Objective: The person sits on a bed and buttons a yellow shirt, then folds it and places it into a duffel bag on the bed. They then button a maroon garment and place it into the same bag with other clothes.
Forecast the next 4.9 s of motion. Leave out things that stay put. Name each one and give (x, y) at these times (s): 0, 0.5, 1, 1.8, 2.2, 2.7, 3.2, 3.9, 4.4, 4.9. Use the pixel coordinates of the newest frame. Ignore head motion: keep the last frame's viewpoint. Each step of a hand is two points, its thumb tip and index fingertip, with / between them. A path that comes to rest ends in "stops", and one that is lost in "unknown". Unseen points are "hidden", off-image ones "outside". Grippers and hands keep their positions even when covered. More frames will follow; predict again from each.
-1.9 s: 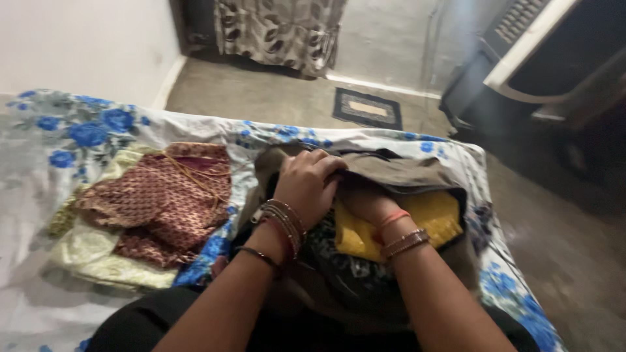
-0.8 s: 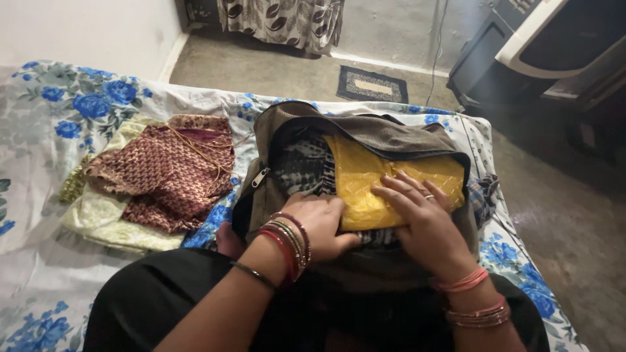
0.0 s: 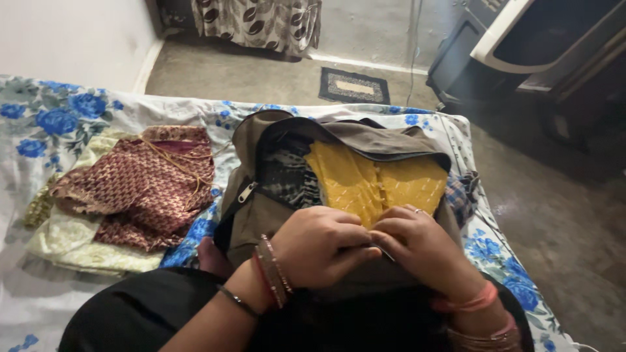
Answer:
yellow shirt: (378, 188) (381, 186) (364, 168) (364, 196) (363, 200) (371, 192) (369, 201) (385, 185) (400, 188) (382, 175)
brown duffel bag: (338, 203) (346, 203) (364, 196) (359, 199) (355, 203) (349, 197) (345, 200) (345, 201) (337, 201) (339, 191)
left hand: (374, 256)/(365, 249) (458, 215)/(436, 207) (436, 213)/(432, 190) (436, 174)/(433, 158) (428, 186)/(419, 169) (388, 164)/(374, 123) (394, 163)/(360, 158) (277, 138)/(272, 130) (268, 134)/(267, 124) (349, 258)/(344, 243)
right hand: (378, 240)/(373, 234) (459, 208)/(467, 219) (495, 158)/(485, 161) (447, 152)/(452, 143) (442, 147)/(439, 150) (400, 164)/(398, 160) (389, 156)/(395, 159) (301, 179)/(299, 150) (330, 167)/(331, 153) (363, 224)/(355, 210)

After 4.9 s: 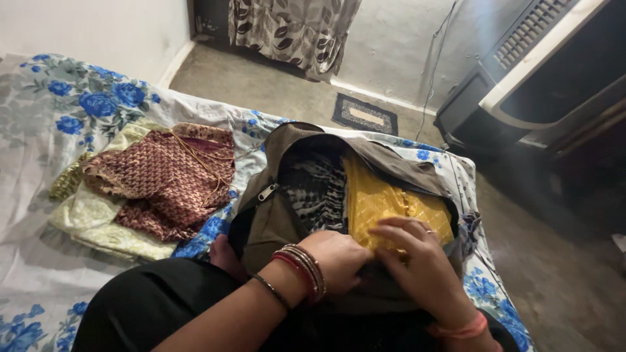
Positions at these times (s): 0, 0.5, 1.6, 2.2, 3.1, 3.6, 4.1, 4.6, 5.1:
yellow shirt: (396, 208) (385, 202) (386, 221) (378, 214) (388, 261) stops
maroon patterned blouse: (168, 180) (168, 180) (168, 180) (168, 180) (175, 186) (187, 174) (196, 173) (271, 110) (397, 168)
left hand: (361, 282)/(357, 268) (370, 264)/(363, 252) (372, 220)/(387, 199) (373, 275)/(389, 252) (190, 157)/(205, 155) (169, 159)/(183, 163) (177, 150)/(165, 155) (187, 162)/(207, 180) (283, 143)/(296, 139)
right hand: (380, 252)/(373, 237) (384, 232)/(377, 219) (382, 207)/(381, 184) (384, 220)/(390, 196) (189, 173)/(178, 169) (181, 196)/(170, 171) (206, 170)/(204, 157) (268, 129)/(265, 119) (406, 206)/(401, 188)

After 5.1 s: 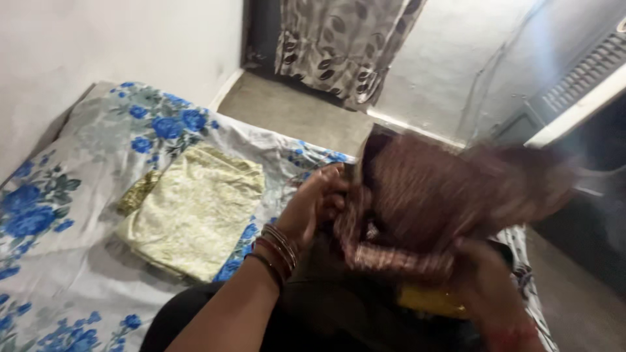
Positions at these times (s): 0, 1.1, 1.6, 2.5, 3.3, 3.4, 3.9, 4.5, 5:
maroon patterned blouse: (440, 200) (456, 271) (457, 282) (430, 275) (446, 254) (439, 254) (422, 246) (468, 281) (524, 322)
left hand: (333, 172)/(342, 167) (381, 235)/(379, 219) (306, 189)/(324, 191) (347, 168)/(324, 151) (338, 180)/(325, 165) (335, 186)/(315, 172) (377, 199)/(353, 178) (428, 277)/(444, 232) (623, 237)/outside
right hand: (453, 242)/(447, 223) (449, 274)/(477, 248) outside (451, 299)/(471, 249) outside/(622, 210) (594, 226)/(574, 202) (468, 234)/(455, 234) (475, 243)/(467, 216) (569, 205)/(569, 180)

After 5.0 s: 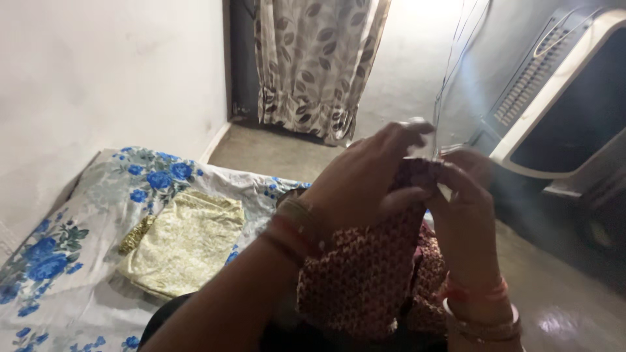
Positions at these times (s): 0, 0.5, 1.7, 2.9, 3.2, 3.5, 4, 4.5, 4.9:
maroon patterned blouse: (377, 254) (400, 215) (400, 195) (396, 228) (402, 226) (391, 223) (392, 225) (398, 214) (433, 185)
left hand: (429, 194)/(429, 127) (435, 111)/(416, 107) (374, 111)/(370, 100) (414, 293)/(415, 243) (396, 263)/(397, 253) (379, 241)/(373, 229) (400, 247)/(382, 231) (349, 185)/(340, 182) (400, 116)/(402, 101)
right hand: (419, 183)/(417, 168) (452, 173)/(448, 142) (447, 177)/(452, 177) (432, 250)/(415, 249) (585, 231)/(580, 222) (606, 288)/(612, 282) (416, 284)/(428, 247) (438, 268)/(434, 247) (566, 129)/(561, 127)

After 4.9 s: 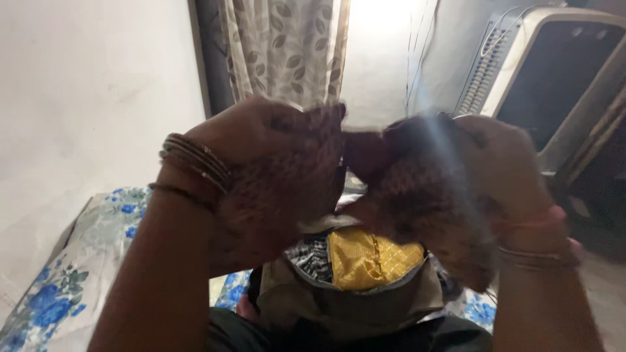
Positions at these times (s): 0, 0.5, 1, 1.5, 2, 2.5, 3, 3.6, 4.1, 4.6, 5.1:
maroon patterned blouse: (357, 191) (361, 263) (333, 264) (334, 260) (323, 252) (333, 263) (333, 243) (340, 229) (345, 239) (336, 239) (340, 232)
left hand: (313, 142)/(319, 129) (334, 174)/(335, 162) (275, 193)/(263, 186) (255, 228)/(259, 240) (255, 213)/(244, 195) (330, 295)/(325, 246) (327, 270)/(306, 228) (295, 243)/(295, 221) (316, 294)/(321, 271) (320, 278)/(320, 269) (339, 255)/(340, 249)
right hand: (449, 132)/(451, 130) (427, 162)/(434, 170) (347, 215)/(347, 208) (308, 197)/(311, 183) (335, 185)/(332, 177) (361, 213)/(359, 206) (348, 195)/(351, 181) (376, 238)/(377, 221) (356, 313)/(355, 292) (344, 293)/(342, 281) (344, 281)/(346, 274)

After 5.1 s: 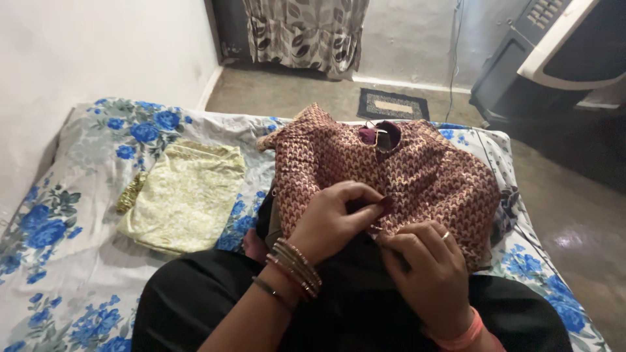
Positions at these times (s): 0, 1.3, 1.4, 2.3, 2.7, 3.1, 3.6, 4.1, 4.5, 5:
maroon patterned blouse: (383, 182) (382, 180) (381, 180) (380, 181) (381, 182) (377, 191) (377, 193) (375, 191) (373, 184) (372, 181)
left hand: (379, 212)/(378, 203) (376, 230)/(380, 222) (376, 233)/(380, 225) (377, 237)/(384, 227) (369, 246)/(370, 240) (368, 220)/(359, 181) (356, 153)/(372, 145) (356, 161)/(372, 149) (362, 163)/(363, 160) (367, 168)/(367, 161)
right hand: (384, 246)/(388, 240) (390, 242)/(396, 237) (392, 242)/(399, 240) (393, 242)/(402, 237) (391, 245)/(397, 238) (384, 228)/(381, 208) (387, 163)/(381, 151) (382, 170)/(381, 158) (391, 170)/(391, 159) (379, 168)/(383, 166)

